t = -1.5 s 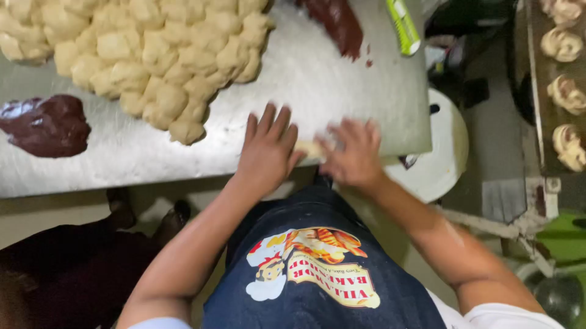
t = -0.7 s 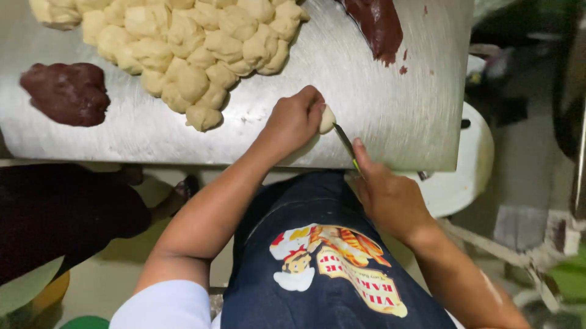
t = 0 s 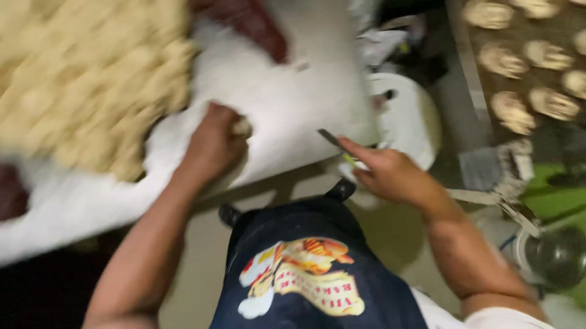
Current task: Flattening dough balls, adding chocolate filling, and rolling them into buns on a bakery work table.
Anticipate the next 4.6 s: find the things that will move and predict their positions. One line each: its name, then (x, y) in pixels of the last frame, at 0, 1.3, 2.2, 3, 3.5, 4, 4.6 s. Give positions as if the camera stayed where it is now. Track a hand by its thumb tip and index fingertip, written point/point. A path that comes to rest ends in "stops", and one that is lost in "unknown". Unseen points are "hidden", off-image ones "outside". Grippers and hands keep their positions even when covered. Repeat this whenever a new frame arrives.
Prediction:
green utility knife: (348, 159) (324, 43) (313, 9) (313, 9) (313, 9) (313, 9) outside
small piece of dough: hidden (122, 155) (268, 136) (273, 141) (266, 132) (258, 121) (250, 134)
left hand: (240, 139)/(237, 120) (151, 177)/(141, 151) (264, 148)/(250, 127) (287, 155)/(268, 135) (296, 179)/(288, 151) (269, 180)/(267, 146) (247, 152)/(248, 139)
right hand: (359, 173)/(340, 140) (329, 46)/(323, 14) (279, 144)/(278, 138) (274, 134)/(267, 107) (253, 148)/(261, 124) (218, 87)/(207, 49) (305, 9)/outside

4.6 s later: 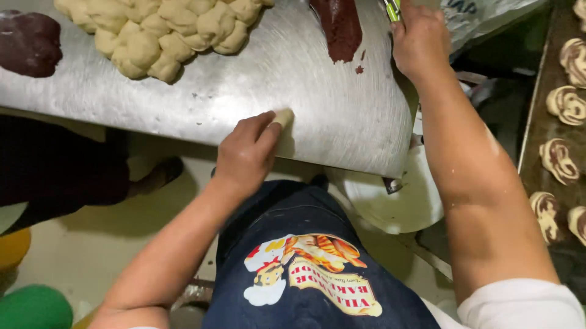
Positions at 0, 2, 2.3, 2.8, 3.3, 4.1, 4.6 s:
green utility knife: (393, 11) hidden (416, 180) outside outside stops
small piece of dough: (281, 120) outside hidden hidden hidden hidden hidden
small piece of dough: hidden hidden hidden outside (266, 27) (288, 93) (301, 104)
small dab of chocolate filling: hidden hidden hidden hidden hidden (318, 61) (299, 89)
left hand: (269, 135)/(277, 124) outside (462, 50)/(478, 16) outside (251, 7)/(271, 8) (283, 59)/(288, 52) (298, 101)/(296, 91)
right hand: (396, 25)/(401, 3) (423, 188)/(427, 178) (425, 181)/(432, 166) outside (341, 32)/(357, 10) (307, 81)/(321, 66) (308, 119)/(300, 89)

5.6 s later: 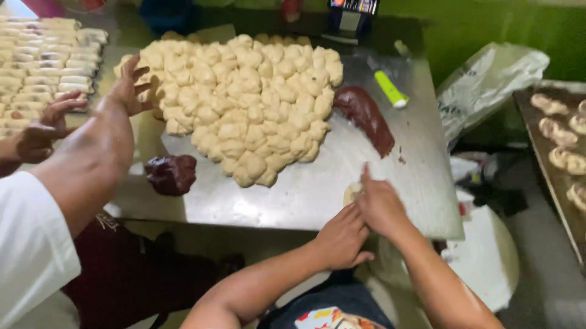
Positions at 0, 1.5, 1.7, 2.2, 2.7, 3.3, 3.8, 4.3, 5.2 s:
green utility knife: (388, 87) (388, 87) (388, 87) (418, 158) (378, 213) (490, 261) hidden hidden (397, 176)
small piece of dough: (353, 196) (363, 213) (358, 191) (361, 187) (360, 195) (372, 182) outside outside outside
left hand: (372, 258)/(371, 219) (350, 224)/(346, 214) (356, 210)/(353, 205) (356, 181)/(351, 177) (358, 183)/(360, 187) (361, 194)/(362, 176) outside outside outside
right hand: (357, 200)/(363, 170) (389, 195)/(387, 173) (392, 107)/(396, 85) (410, 160)/(407, 141) (385, 235)/(376, 208) (487, 264)/(472, 233) (474, 222)/(467, 210) (520, 300)/(519, 300) (554, 297)/(548, 286)

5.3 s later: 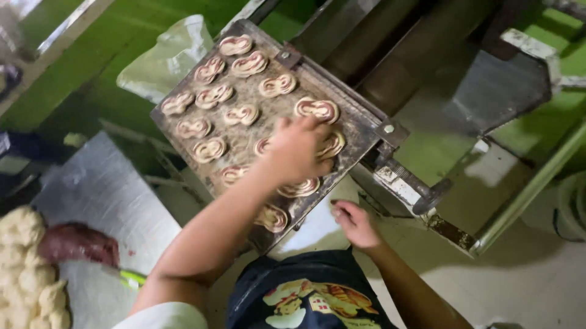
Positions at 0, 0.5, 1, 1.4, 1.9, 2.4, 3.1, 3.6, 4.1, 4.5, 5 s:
green utility knife: (130, 277) (130, 277) (130, 277) (130, 277) (130, 277) (130, 277) (130, 277) (130, 277) (130, 210) (62, 192) (62, 192)
metal baking tray of swirled buns: (261, 134) (261, 134) (286, 123) (283, 128) (178, 157) (85, 254) outside hidden hidden hidden hidden
small piece of dough: (235, 46) (235, 46) (242, 40) (240, 43) (144, 62) outside hidden hidden hidden hidden hidden
small piece of dough: hidden hidden hidden hidden hidden hidden hidden hidden hidden (25, 208) (42, 230)
left hand: (324, 154)/(320, 126) (325, 156)/(314, 131) (219, 161)/(223, 163) (221, 160)/(224, 178) (126, 203)/(126, 196) outside outside outside (38, 295)/(23, 288) (49, 212)/(47, 208) (19, 230)/(29, 216)
right hand: (335, 211)/(331, 206) (311, 227)/(309, 210) (337, 198)/(336, 185) (352, 180)/(339, 181) (320, 167)/(307, 159) unknown

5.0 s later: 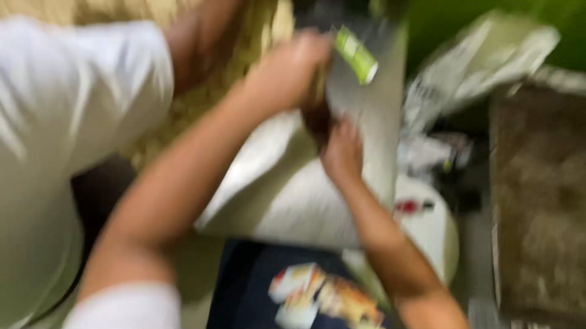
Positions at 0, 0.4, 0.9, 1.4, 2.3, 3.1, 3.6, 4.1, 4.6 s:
small piece of dough: (317, 78) (280, 177) (275, 195) stops
small dab of chocolate filling: hidden hidden (310, 172) (274, 195) stops
left hand: (313, 59)/(326, 56) (275, 208)/(289, 190) (266, 236)/(273, 211) (275, 199)/(279, 186) (243, 180)/(235, 164) (241, 202)/(238, 183) (258, 208)/(241, 187) (236, 225)/(225, 204) (257, 226)/(236, 194)
right hand: (324, 137)/(334, 116) (319, 135)/(328, 125) (295, 190)/(310, 179) (272, 223)/(279, 203) (340, 172)/(342, 154) (339, 176)/(330, 164) (311, 167)/(318, 138) (297, 161)/(310, 159) (277, 207)/(292, 178)

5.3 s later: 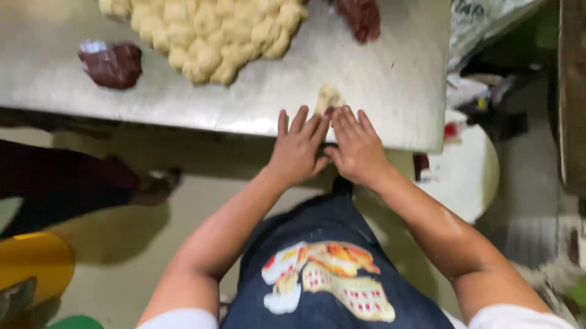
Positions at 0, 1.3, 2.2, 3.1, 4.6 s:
green utility knife: outside outside outside (437, 29) (400, 77)
small piece of dough: (328, 105) (317, 108) (335, 134) (346, 106) (507, 102)
left hand: (335, 152)/(329, 119) (302, 133)/(302, 92) (332, 135)/(323, 123) (348, 106)/(350, 95) (513, 111)/(530, 92)
right hand: (330, 141)/(337, 107) (313, 115)/(315, 77) (359, 131)/(344, 105) (421, 70)/(445, 27) (378, 121)/(397, 97)

